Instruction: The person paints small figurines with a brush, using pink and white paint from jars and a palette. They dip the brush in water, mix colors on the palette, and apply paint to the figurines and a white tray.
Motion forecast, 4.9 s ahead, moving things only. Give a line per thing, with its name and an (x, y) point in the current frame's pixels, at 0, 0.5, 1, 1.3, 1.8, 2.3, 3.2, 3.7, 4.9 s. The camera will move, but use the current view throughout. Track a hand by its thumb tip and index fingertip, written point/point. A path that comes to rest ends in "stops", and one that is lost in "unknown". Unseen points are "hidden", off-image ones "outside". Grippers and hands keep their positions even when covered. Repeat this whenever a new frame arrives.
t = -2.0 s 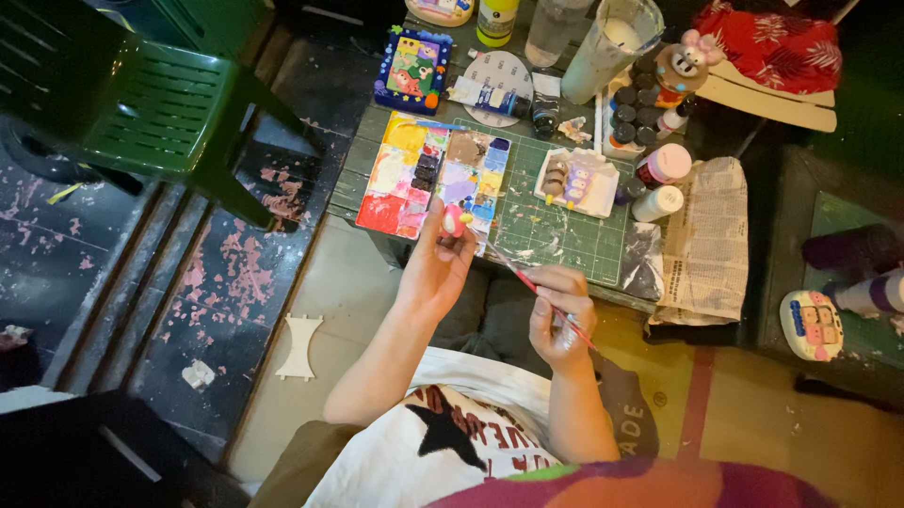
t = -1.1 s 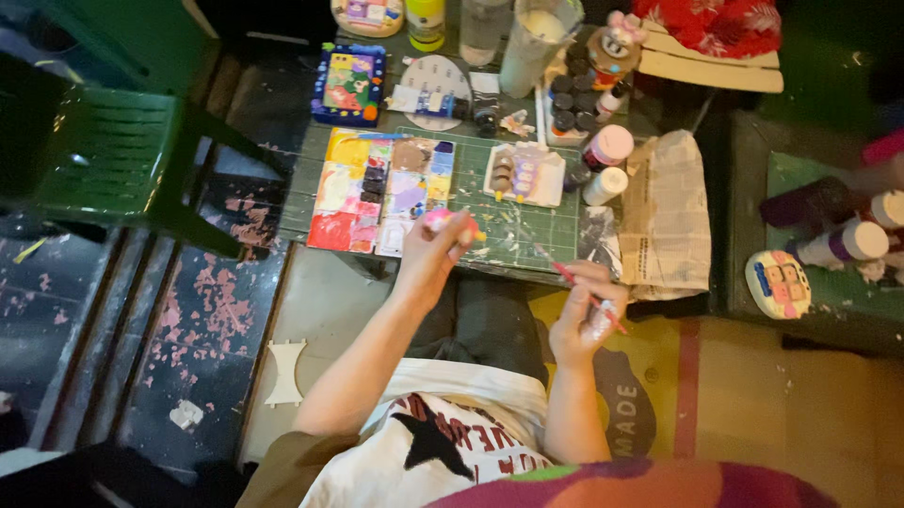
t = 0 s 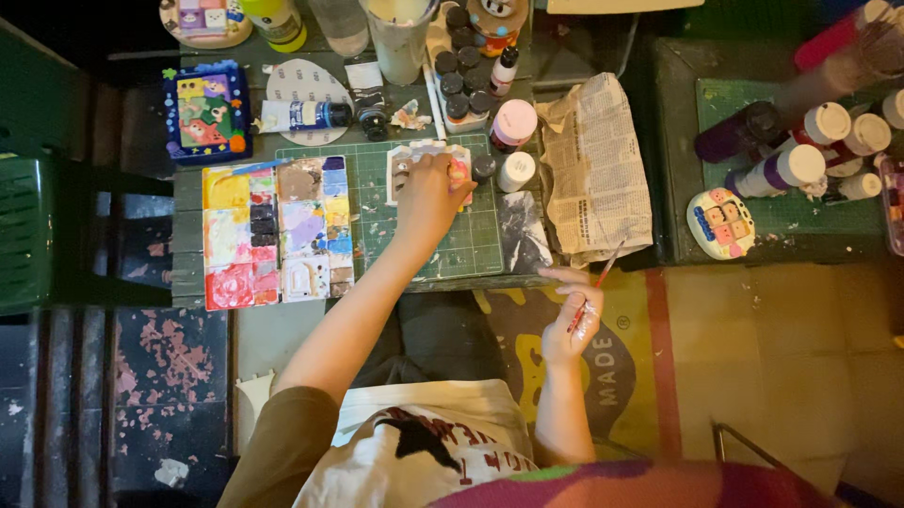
small pink figurine: (458, 172) (460, 169) (455, 176) (447, 192) stops
red paintbrush: (597, 284) (605, 281) (600, 287) (595, 286) (595, 281) (578, 159) outside outside (409, 118)
left hand: (472, 188)/(451, 165) (471, 180)/(446, 160) (463, 183)/(446, 163) (458, 200)/(452, 164) (454, 199)/(452, 160) (315, 194)/(311, 168) (358, 80)/(342, 8) (359, 85)/(340, 12) (358, 155)/(365, 130)
right hand: (574, 292)/(565, 290) (584, 289)/(573, 289) (578, 298)/(567, 297) (574, 296)/(564, 295) (574, 299)/(558, 289) (625, 183)/(633, 183) outside outside (411, 117)/(416, 109)

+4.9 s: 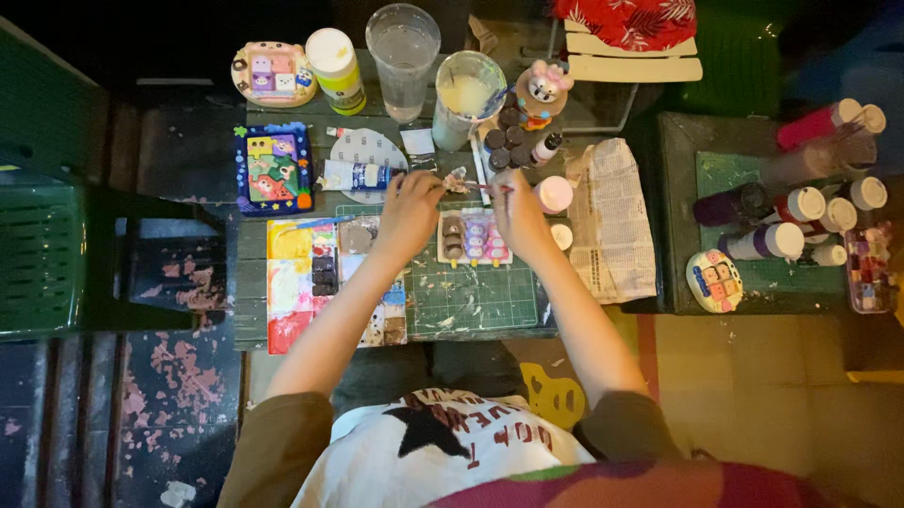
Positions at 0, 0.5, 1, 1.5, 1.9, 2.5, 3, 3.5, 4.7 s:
red paintbrush: (489, 188) (490, 188) (491, 185) (490, 192) (533, 172) (503, 104) (537, 99) (603, 187) (579, 306)
left hand: (433, 210)/(441, 190) (440, 209)/(447, 191) (419, 220)/(426, 203) (393, 261)/(396, 241) (368, 274)/(369, 252) (424, 278)/(423, 255) (439, 235)/(436, 215) (477, 221)/(481, 213) (483, 226)/(490, 216)
right hand: (490, 186)/(495, 181) (490, 194)/(494, 186) (491, 186)/(499, 183) (494, 191)/(501, 188) (552, 162)/(554, 170) (508, 107)/(511, 103) (577, 105)/(557, 94) (671, 228)/(653, 212) (577, 314)/(562, 333)

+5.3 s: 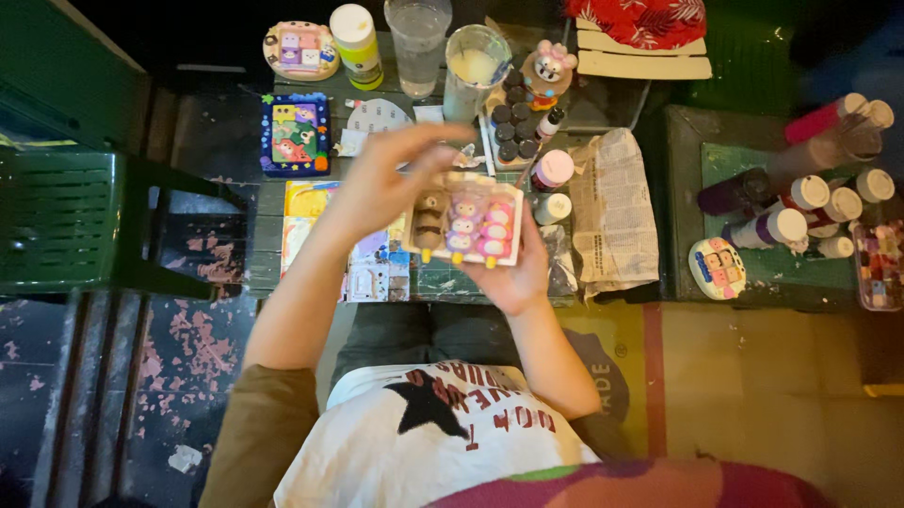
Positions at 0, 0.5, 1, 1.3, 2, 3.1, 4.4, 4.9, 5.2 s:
small pink figurine: (497, 229) (482, 205) (464, 198) (468, 198) (502, 256) (498, 247) stops
red paintbrush: (530, 169) (556, 147) (587, 143) (604, 158) (555, 243) (614, 178) hidden (367, 239) (403, 210)
white tray with figurines: (463, 222) (445, 204) (428, 193) (431, 191) (478, 249) (481, 242) stops
pink paint jar: (549, 172) (549, 172) (549, 172) (549, 172) (549, 172) (549, 172) (381, 301) (378, 284) (387, 290)
pink jar lid: (557, 167) (557, 167) (557, 167) (557, 167) (557, 167) (557, 167) (383, 293) (386, 271) (374, 246)
left hand: (448, 157)/(461, 136) (387, 182)/(422, 157) (361, 183)/(390, 170) (367, 178)/(397, 161) (423, 206)/(463, 220) (395, 239)/(396, 223) (379, 322)/(404, 279) (380, 306)/(398, 284) (393, 294)/(416, 262)
right hand: (526, 197)/(474, 184) (534, 189)/(501, 192) (503, 209)/(528, 191) (485, 248)/(536, 205) (508, 292)/(532, 232) (563, 196)/(590, 181) (363, 311)/(369, 276) (376, 269)/(375, 243) (370, 261)/(376, 234)

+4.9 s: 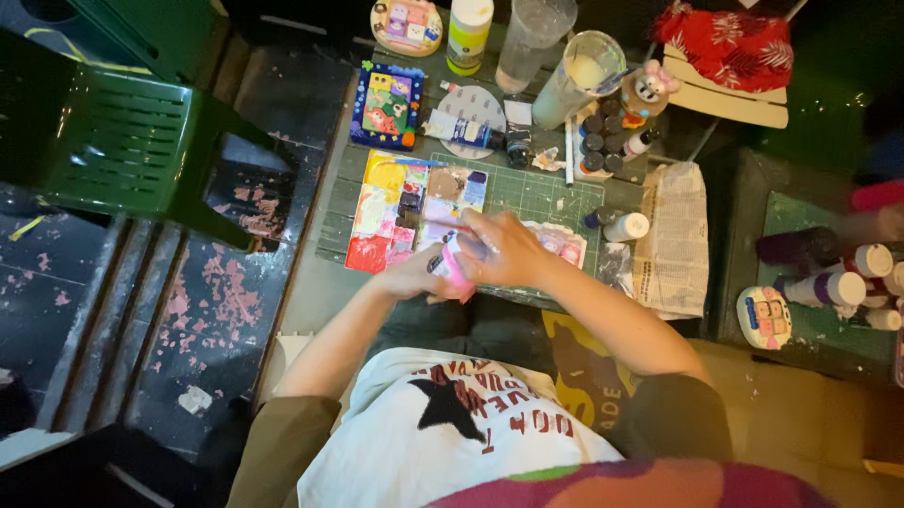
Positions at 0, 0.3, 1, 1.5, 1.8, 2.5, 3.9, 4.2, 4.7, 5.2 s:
red paintbrush: (459, 227) (494, 205) (563, 163) (542, 254) (496, 277) (441, 286) (429, 228) (430, 224) (439, 219) (450, 207)
pink paint jar: (444, 271) (446, 278) (324, 255) (352, 256) (380, 260) (382, 269) (316, 270) (318, 271) (319, 269) (335, 261)
pink jar lid: (463, 261) (458, 235) (526, 184) stops
left hand: (460, 294)/(474, 275) (468, 284)/(490, 258) (362, 261)/(321, 235) (373, 271)/(335, 234) (396, 276)/(360, 240) (398, 276)/(356, 255) (342, 276)/(294, 258) (345, 275)/(298, 258) (346, 276)/(298, 256) (358, 270)/(310, 247)
right hand: (462, 258)/(466, 233) (460, 250)/(473, 224) (551, 174)/(560, 169) (547, 261)/(549, 252) (519, 283)/(516, 276) (476, 286)/(469, 286) (450, 235)/(443, 228) (452, 227)/(446, 224) (454, 225)/(451, 218) (465, 211)/(458, 205)

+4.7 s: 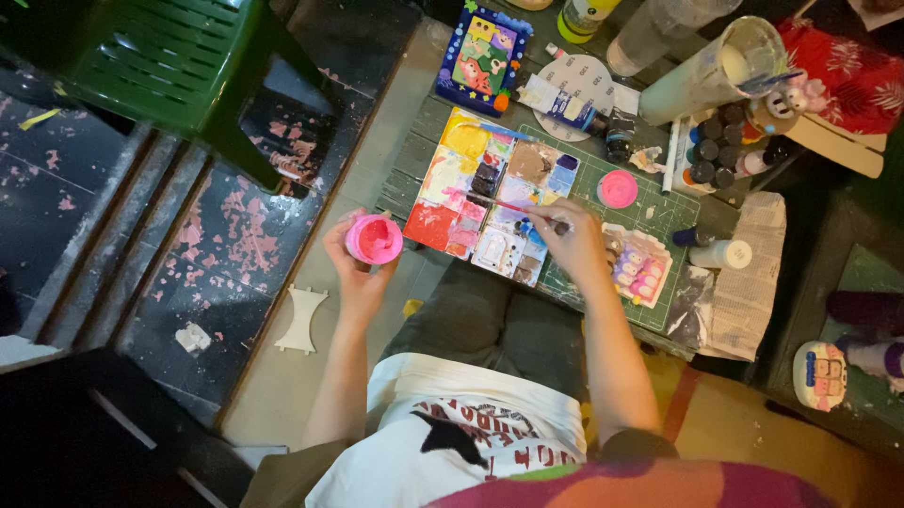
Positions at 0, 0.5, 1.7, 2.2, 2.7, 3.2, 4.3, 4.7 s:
red paintbrush: (517, 210) (547, 201) (530, 203) (522, 198) (536, 194) (525, 194) (531, 194) (667, 197)
pink paint jar: (373, 240) (393, 234) (386, 231) (378, 231) (380, 233) (384, 235) (390, 238) (405, 243)
left hand: (401, 253)/(355, 220) (417, 250)/(374, 214) (410, 245)/(366, 213) (401, 244)/(358, 212) (403, 246)/(360, 215) (407, 248)/(365, 217) (414, 253)/(372, 219) (430, 257)/(389, 221)
right hand: (533, 220)/(531, 211) (564, 209)/(557, 201) (552, 211)/(548, 207) (537, 213)/(530, 198) (548, 206)/(538, 194) (532, 201)/(541, 195) (541, 207)/(542, 195) (668, 231)/(654, 248)

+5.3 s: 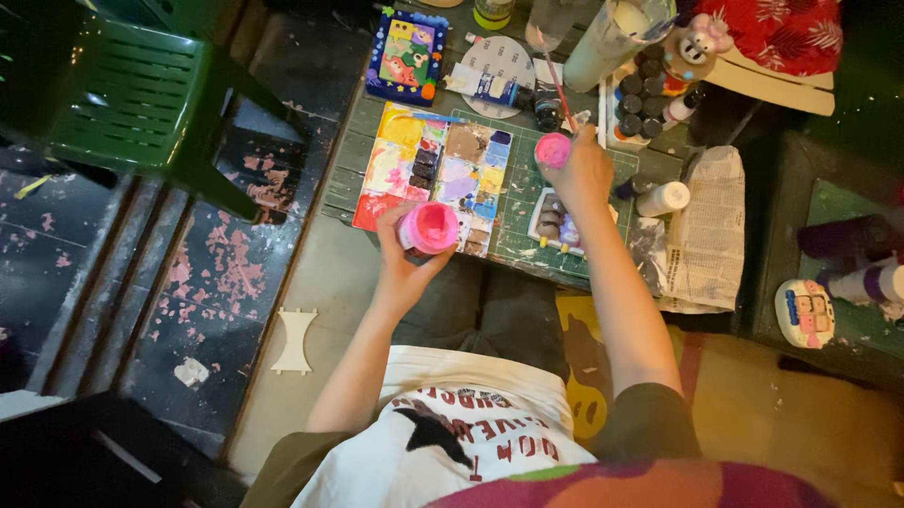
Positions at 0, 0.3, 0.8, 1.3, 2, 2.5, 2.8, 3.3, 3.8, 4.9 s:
red paintbrush: (559, 92) (512, 168) (518, 212) (528, 219) (541, 229) (571, 208) (550, 190) (538, 246) hidden (540, 191)
pink paint jar: (428, 230) (450, 246) (475, 272) (494, 251) (519, 250) (534, 243) (538, 235) (534, 262) (528, 251) (535, 244)
pink jar lid: (554, 151) (500, 231) (502, 269) (523, 256) (541, 256) (555, 245) (560, 237) (558, 268) (550, 258) (558, 249)
left hand: (452, 249)/(410, 208) (471, 268)/(435, 221) (496, 293)/(479, 255) (496, 251)/(495, 246) (507, 217)/(529, 261) (531, 216)/(535, 221) (534, 244)/(530, 215) (534, 223)/(538, 273) (522, 208)/(543, 243) (524, 226)/(545, 235)
right hand: (537, 167)/(579, 138) (513, 263)/(523, 210) (507, 293)/(509, 245) (530, 272)/(536, 236) (538, 252)/(553, 235) (562, 215)/(579, 212) (567, 216)/(573, 212) (562, 251)/(578, 240) (553, 242)/(572, 236) (561, 219)/(572, 213)

